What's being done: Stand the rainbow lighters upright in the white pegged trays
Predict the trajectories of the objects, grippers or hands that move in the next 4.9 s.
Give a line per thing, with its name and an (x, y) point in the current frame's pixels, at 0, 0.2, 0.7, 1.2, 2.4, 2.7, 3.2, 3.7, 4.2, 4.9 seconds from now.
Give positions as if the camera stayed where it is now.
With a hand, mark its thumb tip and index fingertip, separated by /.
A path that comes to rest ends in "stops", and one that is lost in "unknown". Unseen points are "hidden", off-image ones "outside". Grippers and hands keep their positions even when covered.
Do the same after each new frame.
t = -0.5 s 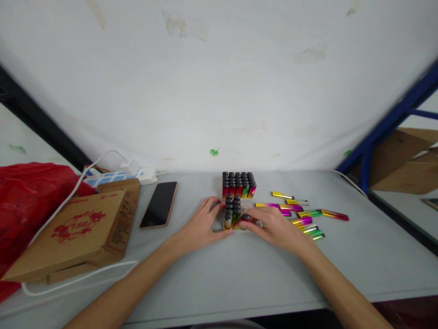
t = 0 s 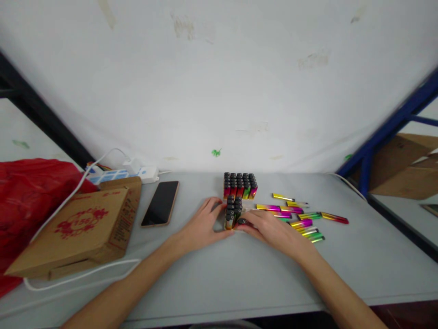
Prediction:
silver and gold lighter: (283, 197) (283, 197) (282, 196) (285, 184) (257, 209) (257, 207) (248, 204) (241, 207) stops
purple and gold lighter: (268, 207) (268, 207) (268, 207) (268, 207) (268, 207) (268, 207) (268, 207) (268, 207) (270, 206) (275, 190)
right hand: (237, 227)/(238, 225) (235, 227)/(241, 225) (280, 196)/(278, 196) (280, 182)/(279, 183) (250, 194)/(259, 217) (251, 190)/(256, 214) (249, 194)/(250, 198) (238, 207)/(240, 205) (266, 206)/(264, 206) (269, 183)/(263, 188)

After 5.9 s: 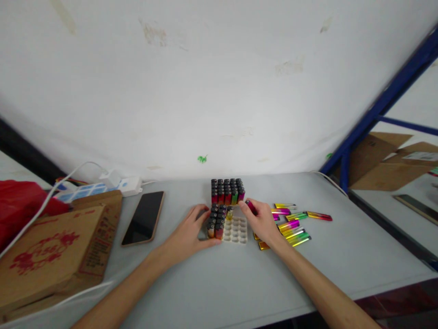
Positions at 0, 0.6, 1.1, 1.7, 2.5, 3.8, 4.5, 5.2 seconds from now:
purple and gold lighter: (251, 207) (246, 205) (233, 216) (230, 216) (230, 216) (230, 216) (230, 216) hidden
purple and gold lighter: (281, 211) (281, 211) (281, 211) (277, 203) (274, 192) (254, 209) (249, 206) (232, 219)
right hand: (239, 202)/(250, 216) (237, 204)/(241, 212) (235, 214)/(242, 222) (251, 201)/(252, 210) (270, 189)/(267, 183) (248, 195)/(257, 216) (245, 198)/(247, 213) (230, 219)/(233, 218)

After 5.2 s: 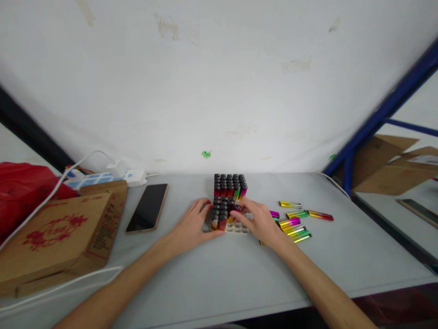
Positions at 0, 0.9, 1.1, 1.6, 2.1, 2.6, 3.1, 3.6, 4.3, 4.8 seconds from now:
silver and gold lighter: (290, 204) (290, 204) (290, 204) (277, 184) (255, 199) (251, 202) (254, 201) (252, 200) (234, 219) (230, 220)
right hand: (231, 212)/(234, 212) (247, 200)/(251, 209) (283, 196)/(279, 191) (277, 189)/(277, 190) (255, 186)/(251, 197) (240, 198)/(250, 211) (242, 197)/(254, 211) (242, 197)/(251, 210) (228, 219)/(236, 224) (245, 205)/(250, 216)

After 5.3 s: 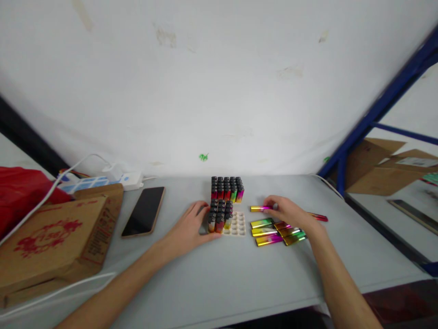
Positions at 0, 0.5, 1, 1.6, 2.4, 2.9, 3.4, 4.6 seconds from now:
purple and gold lighter: (262, 208) (263, 199) (256, 202) (250, 206) (229, 224) (229, 225) (223, 226) (223, 226)
red and gold lighter: (316, 217) (316, 217) (316, 217) (316, 217) (316, 217) (316, 217) (316, 217) (284, 192)
right hand: (262, 210)/(263, 209) (261, 187)/(258, 195) (251, 187)/(258, 210) (248, 189)/(241, 212) (226, 224)/(228, 223) (223, 230)/(238, 235) (280, 222)/(276, 202) (279, 193)/(280, 186)

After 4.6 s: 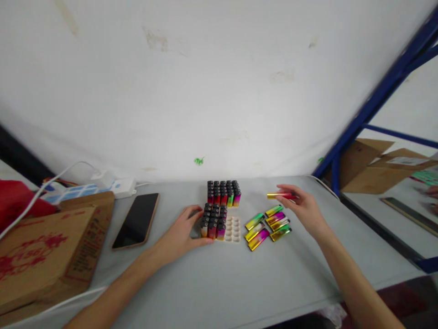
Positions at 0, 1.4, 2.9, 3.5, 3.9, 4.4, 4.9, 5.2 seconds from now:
red and gold lighter: (281, 196) (248, 205) (233, 214) stops
green and gold lighter: (274, 210) (274, 210) (274, 210) (275, 211) (275, 212) (274, 207) (271, 181) (242, 205)
right hand: (276, 196)/(276, 189) (236, 198)/(244, 215) (228, 215)/(234, 220) (258, 203)/(256, 204) (278, 213)/(273, 208) (276, 209)/(276, 206) (269, 168)/(264, 173) (234, 200)/(238, 208)

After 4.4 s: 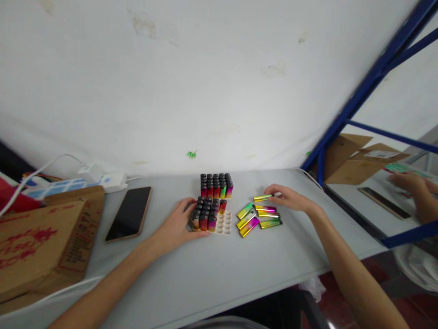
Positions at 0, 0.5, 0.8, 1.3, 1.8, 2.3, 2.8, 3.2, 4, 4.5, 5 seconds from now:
green and gold lighter: (264, 197) (261, 173) (233, 196) (239, 199) (237, 198) (229, 208) (222, 207) stops
silver and gold lighter: (268, 215) (268, 215) (268, 215) (268, 215) (268, 215) (268, 215) (268, 215) (268, 215) (268, 215) (266, 212) (267, 184)
right hand: (266, 199)/(266, 197) (259, 160)/(254, 166) (226, 191)/(230, 199) (226, 193)/(241, 207) (225, 195)/(233, 205) (223, 206)/(230, 213) (218, 213)/(231, 218) (261, 196)/(261, 200) (275, 211)/(277, 214) (269, 214)/(271, 216) (269, 178)/(268, 176)

